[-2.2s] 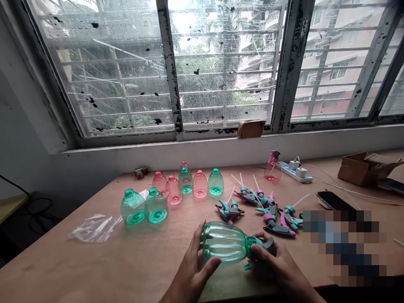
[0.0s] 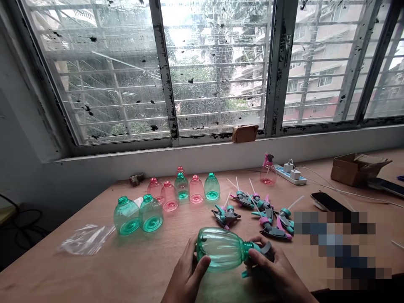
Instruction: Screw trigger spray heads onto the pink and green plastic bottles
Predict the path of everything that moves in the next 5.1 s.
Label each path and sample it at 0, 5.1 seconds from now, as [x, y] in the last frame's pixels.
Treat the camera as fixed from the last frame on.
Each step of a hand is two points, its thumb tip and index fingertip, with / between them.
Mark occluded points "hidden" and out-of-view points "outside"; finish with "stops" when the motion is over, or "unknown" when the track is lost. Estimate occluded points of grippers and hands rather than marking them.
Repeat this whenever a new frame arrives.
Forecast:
green ribbed plastic bottle: [220, 249] [231, 236]
gray and teal trigger spray head: [262, 254] [270, 245]
right hand: [251, 250]/[249, 247] [260, 236]/[260, 237]

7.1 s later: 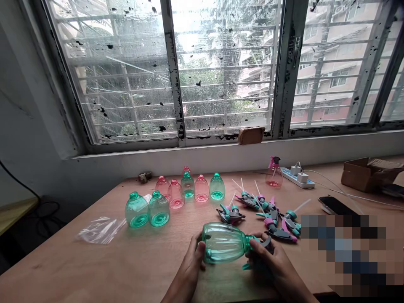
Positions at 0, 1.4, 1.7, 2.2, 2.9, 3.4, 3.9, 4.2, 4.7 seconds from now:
green ribbed plastic bottle: [224, 242] [235, 235] [233, 250] [224, 249] stops
left hand: [204, 241]/[209, 233] [219, 233]/[219, 226] [233, 276]/[210, 226] [224, 263]/[209, 225] [222, 265]/[205, 224] [214, 249]/[208, 227] [212, 252]/[206, 227] [213, 251]/[209, 228] [219, 260]/[204, 227]
right hand: [251, 239]/[249, 241] [259, 236]/[259, 236] [257, 239]/[256, 242] [251, 250]/[250, 253] [248, 253]/[247, 246] [248, 255]/[248, 249] [249, 253]/[248, 250] [249, 252]/[249, 249] [251, 250]/[251, 249]

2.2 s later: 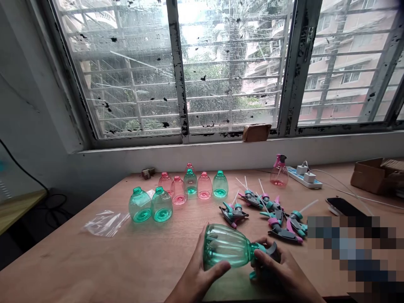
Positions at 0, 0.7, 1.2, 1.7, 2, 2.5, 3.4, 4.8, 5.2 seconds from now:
left hand: [227, 261]/[212, 222] [224, 262]/[207, 221] [217, 247]/[210, 224] [215, 250]/[209, 224] [216, 249]/[211, 225] [222, 258]/[206, 224] [228, 270]/[207, 222] [219, 251]/[207, 223] [224, 258]/[209, 223]
right hand: [255, 249]/[253, 252] [252, 252]/[251, 244] [251, 254]/[251, 248] [252, 252]/[252, 249] [253, 251]/[252, 248] [255, 249]/[254, 247] [256, 246]/[255, 243] [255, 248]/[255, 246] [256, 248]/[256, 248]

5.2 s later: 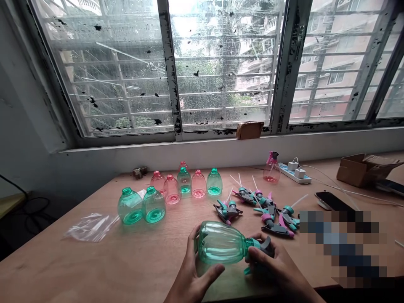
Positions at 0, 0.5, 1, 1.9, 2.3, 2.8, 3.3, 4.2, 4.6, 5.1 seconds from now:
left hand: [217, 258]/[202, 222] [215, 257]/[199, 221] [213, 255]/[198, 222] [214, 254]/[201, 223] [215, 255]/[203, 224] [215, 256]/[203, 225] [215, 256]/[202, 224] [214, 256]/[202, 224] [213, 251]/[203, 222] [206, 248]/[206, 226]

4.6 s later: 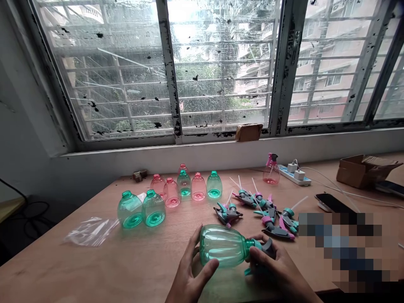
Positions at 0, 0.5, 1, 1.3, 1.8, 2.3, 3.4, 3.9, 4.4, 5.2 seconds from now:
left hand: [214, 255]/[203, 226] [207, 252]/[206, 229] [212, 258]/[203, 226] [209, 253]/[201, 226] [212, 258]/[203, 226] [209, 251]/[206, 229] [203, 248]/[203, 229] [205, 248]/[204, 230] [205, 247]/[205, 230] [212, 263]/[199, 226]

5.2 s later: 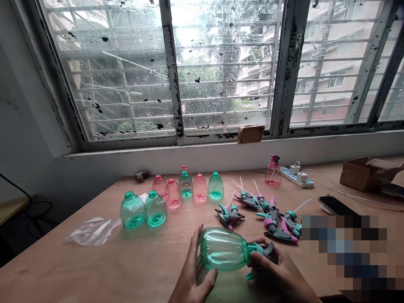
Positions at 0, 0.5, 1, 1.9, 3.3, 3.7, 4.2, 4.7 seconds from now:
left hand: [214, 265]/[201, 227] [213, 254]/[207, 229] [208, 247]/[207, 229] [210, 254]/[205, 231] [217, 265]/[203, 226] [211, 255]/[205, 229] [217, 266]/[204, 227] [211, 257]/[207, 229]

